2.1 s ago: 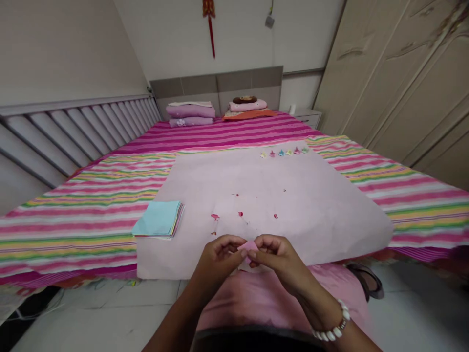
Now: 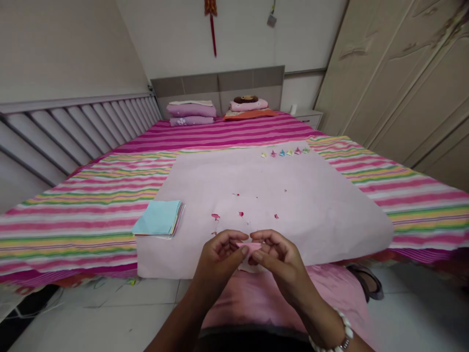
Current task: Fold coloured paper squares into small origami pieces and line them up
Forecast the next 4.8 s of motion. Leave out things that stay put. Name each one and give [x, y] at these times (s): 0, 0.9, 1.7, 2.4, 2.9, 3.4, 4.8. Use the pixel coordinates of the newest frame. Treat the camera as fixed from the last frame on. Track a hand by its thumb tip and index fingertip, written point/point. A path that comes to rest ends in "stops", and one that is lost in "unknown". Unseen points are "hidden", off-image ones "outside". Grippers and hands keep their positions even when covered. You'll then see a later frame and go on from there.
small folded pink paper: [250, 247] [251, 252] [249, 265] [255, 258] [251, 251] [253, 248] [251, 206]
left hand: [249, 248]/[247, 240] [249, 247]/[250, 248] [251, 255]/[246, 271] [253, 247]/[246, 265] [247, 238]/[251, 262] [248, 247]/[251, 245] [248, 202]/[253, 204]
right hand: [254, 252]/[253, 238] [252, 249]/[249, 252] [251, 254]/[253, 263] [255, 248]/[262, 258] [257, 242]/[254, 246] [257, 236]/[253, 240] [255, 201]/[253, 204]

